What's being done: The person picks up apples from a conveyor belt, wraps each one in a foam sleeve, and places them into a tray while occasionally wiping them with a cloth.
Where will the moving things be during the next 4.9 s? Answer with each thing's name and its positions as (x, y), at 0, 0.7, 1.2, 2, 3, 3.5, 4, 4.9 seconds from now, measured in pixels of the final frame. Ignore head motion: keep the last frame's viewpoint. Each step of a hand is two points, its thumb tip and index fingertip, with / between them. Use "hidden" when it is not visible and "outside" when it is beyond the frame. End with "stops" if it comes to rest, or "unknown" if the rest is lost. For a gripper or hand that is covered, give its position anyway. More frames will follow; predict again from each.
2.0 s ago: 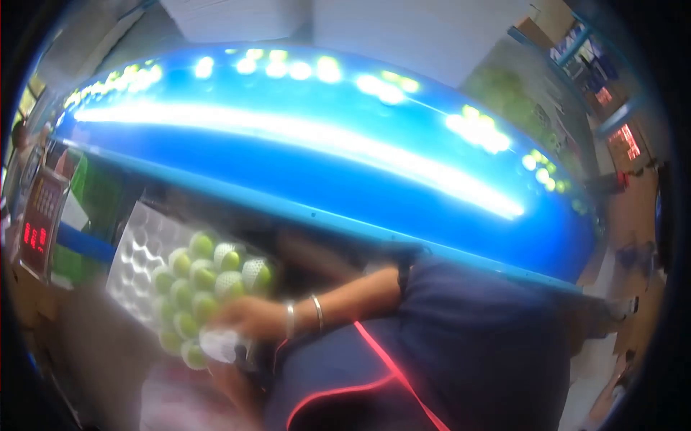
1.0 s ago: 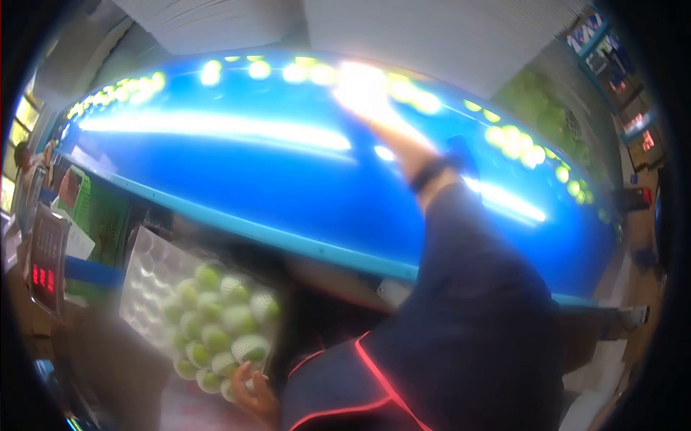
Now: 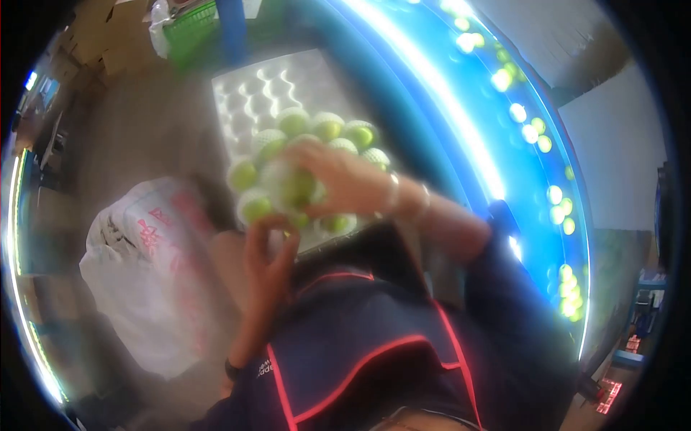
green apple: (294, 185) (243, 156) (262, 117) stops
green apple: hidden hidden hidden (543, 132) (619, 231) hidden hidden hidden
green apple: hidden hidden hidden hidden (570, 153) (540, 143) (413, 210) (295, 93)
white foam net sleeve: (276, 181) hidden hidden hidden hidden hidden (255, 105) (255, 105)
white foam net sleeve: hidden hidden (311, 223) (530, 133) (619, 230) (539, 150) (378, 204) (291, 83)
left hand: (294, 243)/(287, 224) (249, 248)/(239, 211) (312, 222)/(312, 213) (367, 210)/(359, 199) (354, 206)/(355, 204) (353, 207)/(353, 207) (378, 199)/(384, 186) (160, 342)/(153, 341)
right hand: (305, 205)/(280, 157) (253, 171)/(239, 163) (344, 213)/(343, 211) (515, 132)/(523, 131) (602, 213)/(619, 224) (531, 142)/(546, 138) (434, 218)/(394, 178) (289, 78)/(279, 71)

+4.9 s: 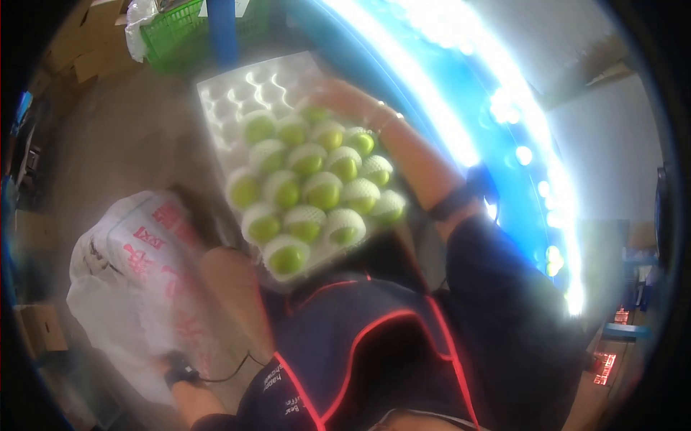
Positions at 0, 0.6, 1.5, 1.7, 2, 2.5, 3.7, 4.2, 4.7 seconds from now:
green apple: (314, 111) (329, 117) stops
white foam net sleeve: (310, 101) (326, 107) stops
bunch of white foam sleeves: hidden (131, 326) (111, 339) (109, 347) (129, 335) (378, 225) (352, 193) (355, 218) (357, 212)
white foam net sleeve: hidden hidden hidden hidden hidden hidden (368, 190) (528, 158) (529, 151)
left hand: (155, 333)/(147, 331) (155, 328)/(141, 328) (113, 337)/(103, 341) (112, 339)/(105, 340) (148, 321)/(129, 310) (376, 221)/(358, 201) (360, 190)/(347, 173) (364, 209)/(358, 199) (376, 208)/(367, 198)
right hand: (314, 99)/(304, 90) (403, 152)/(393, 144) (326, 230)/(317, 224) (330, 246)/(322, 238) (323, 261)/(309, 236) (412, 193)/(406, 188) (408, 199)/(404, 183) (522, 150)/(537, 148) (525, 160)/(528, 153)

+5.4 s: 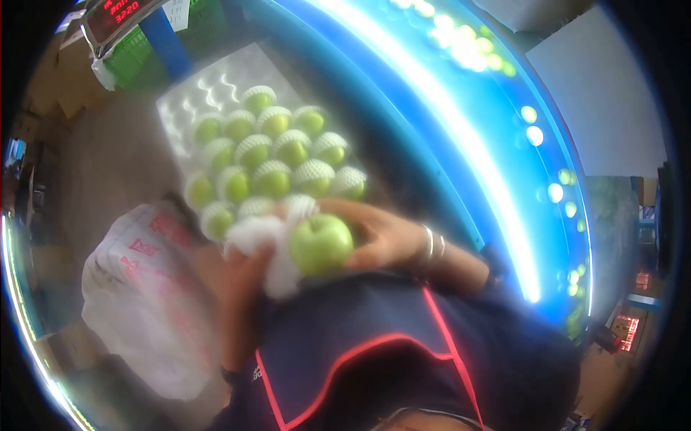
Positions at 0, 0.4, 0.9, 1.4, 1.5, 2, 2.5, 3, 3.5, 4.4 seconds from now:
green apple: (321, 244) (297, 183) (291, 112) (295, 129) stops
green apple: hidden hidden hidden hidden hidden hidden (445, 57) (404, 112) (290, 214) (226, 133)
bunch of white foam sleeves: (259, 246) (262, 244) (267, 277) (306, 287) (313, 283) (309, 256) (305, 239) (282, 247) (255, 264) (250, 264)
white foam net sleeve: (299, 212) (276, 180) (286, 102) (289, 115) stops
white foam net sleeve: hidden hidden hidden hidden hidden (327, 229) (447, 58) (399, 100) (265, 224) (221, 123)
left hand: (273, 246)/(269, 225) (280, 239)/(269, 230) (280, 267)/(273, 249) (314, 269)/(302, 246) (318, 270)/(308, 249) (329, 247)/(311, 231) (321, 227)/(314, 222) (298, 234)/(292, 222) (274, 253)/(265, 249) (275, 270)/(267, 259)
right hand: (343, 268)/(304, 214) (306, 201)/(286, 149) (294, 117)/(285, 105) (335, 292)/(329, 275) (345, 281)/(340, 271) (366, 246)/(369, 228) (444, 67)/(439, 52) (426, 121)/(405, 100) (284, 239)/(249, 205) (280, 275)/(269, 266)

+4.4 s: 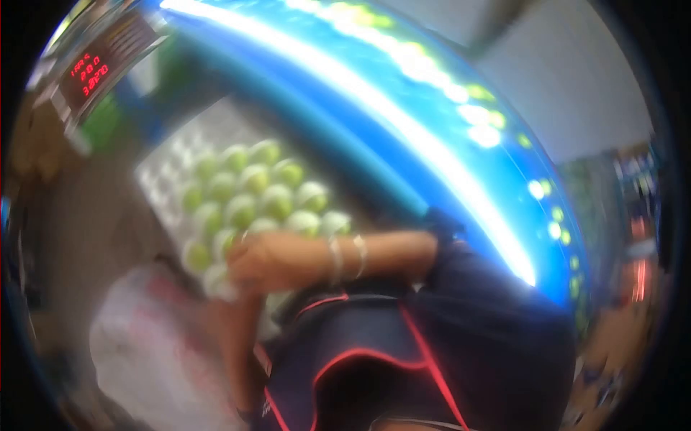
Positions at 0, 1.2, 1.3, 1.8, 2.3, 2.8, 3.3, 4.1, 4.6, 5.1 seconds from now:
green apple: hidden hidden (480, 126) (389, 176) (234, 133) (220, 136) (209, 147) stops
bunch of white foam sleeves: (225, 284) (311, 266) (300, 273) (312, 274) (264, 291) (244, 286) (250, 228) (263, 227) (308, 258) (287, 245)
white foam net sleeve: hidden (467, 107) (479, 126) (371, 165) (224, 123) (217, 127) (206, 132) stops
white foam net sleeve: hidden hidden hidden hidden hidden hidden hidden (287, 214) (342, 215) (476, 128)
left hand: (251, 293)/(243, 282) (321, 249)/(310, 239) (311, 253)/(300, 245) (312, 236)/(304, 218) (280, 278)/(262, 258) (248, 282)/(240, 267) (247, 248)/(237, 232) (275, 226)/(268, 211) (321, 249)/(310, 233) (299, 240)/(296, 232)
right hand: (251, 292)/(240, 283) (455, 115)/(460, 109) (478, 121)/(486, 117) (407, 175)/(380, 151) (224, 151)/(208, 128) (209, 137)/(198, 129) (277, 222)/(267, 211) (311, 204)/(300, 171) (388, 189)/(367, 186) (466, 118)/(476, 107)

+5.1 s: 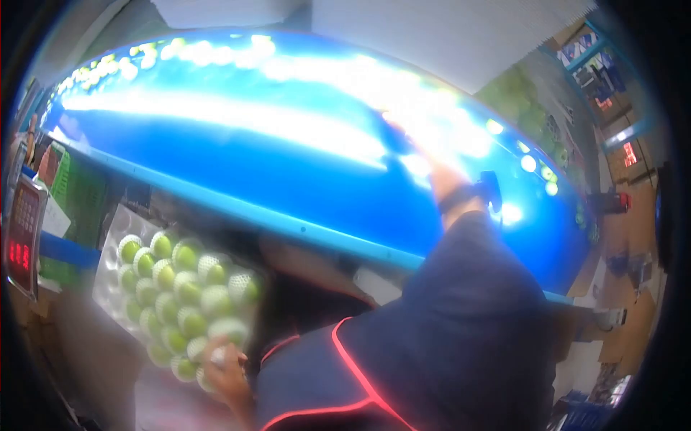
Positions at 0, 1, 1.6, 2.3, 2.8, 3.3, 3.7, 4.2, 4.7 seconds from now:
green apple: hidden (199, 298) hidden hidden hidden (162, 266) stops
green apple: hidden hidden hidden hidden hidden (403, 104) (324, 305) (202, 415) (185, 393)
bunch of white foam sleeves: (219, 354) (223, 409) (260, 423) (270, 369) hidden hidden hidden hidden hidden
white foam net sleeve: (405, 108) (177, 323) hidden hidden hidden hidden (158, 278) stops
white foam net sleeve: hidden hidden hidden hidden (325, 281) (399, 109) (298, 337) outside hidden
left hand: (228, 346)/(224, 337) (235, 404)/(209, 390) (263, 425)/(230, 418) (261, 375)/(249, 368) (289, 359)/(272, 347) (280, 373)/(274, 358) (284, 380)/(266, 365) outside outside
right hand: (387, 102)/(396, 82) (193, 377)/(144, 338) (159, 341)/(142, 327) (270, 365)/(254, 356) (318, 288)/(306, 288) (393, 117)/(392, 106) (333, 318)/(296, 295) (214, 417)/(187, 418) (183, 398)/(173, 396)

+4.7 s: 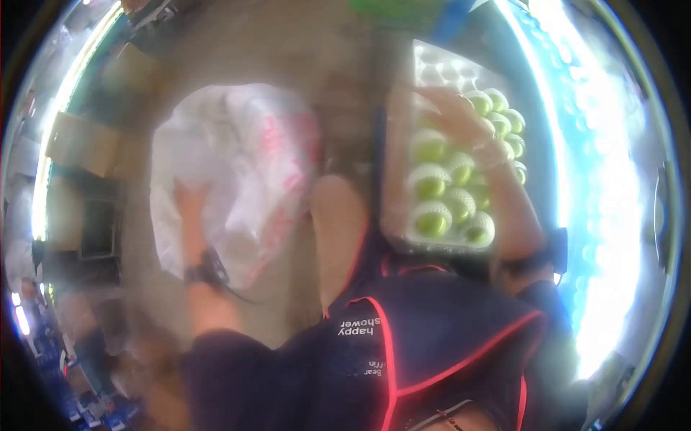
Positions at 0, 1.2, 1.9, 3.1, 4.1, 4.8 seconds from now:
green apple: hidden hidden hidden hidden (540, 191) (480, 55)
bunch of white foam sleeves: (192, 175) (153, 173) (476, 166) (495, 165) (499, 180) (431, 146)
white foam net sleeve: hidden hidden (539, 197) (584, 222) (537, 164) (478, 47)
left hand: (207, 184)/(181, 182) (163, 182)/(161, 180) (493, 153)/(489, 148) (501, 183)/(493, 170) (513, 184)/(509, 177) (447, 154)/(437, 147)
right hand: (424, 112)/(420, 98) (487, 239)/(483, 230) (550, 199)/(549, 183) (591, 234)/(592, 225) (560, 197)/(534, 166) (474, 68)/(474, 48)

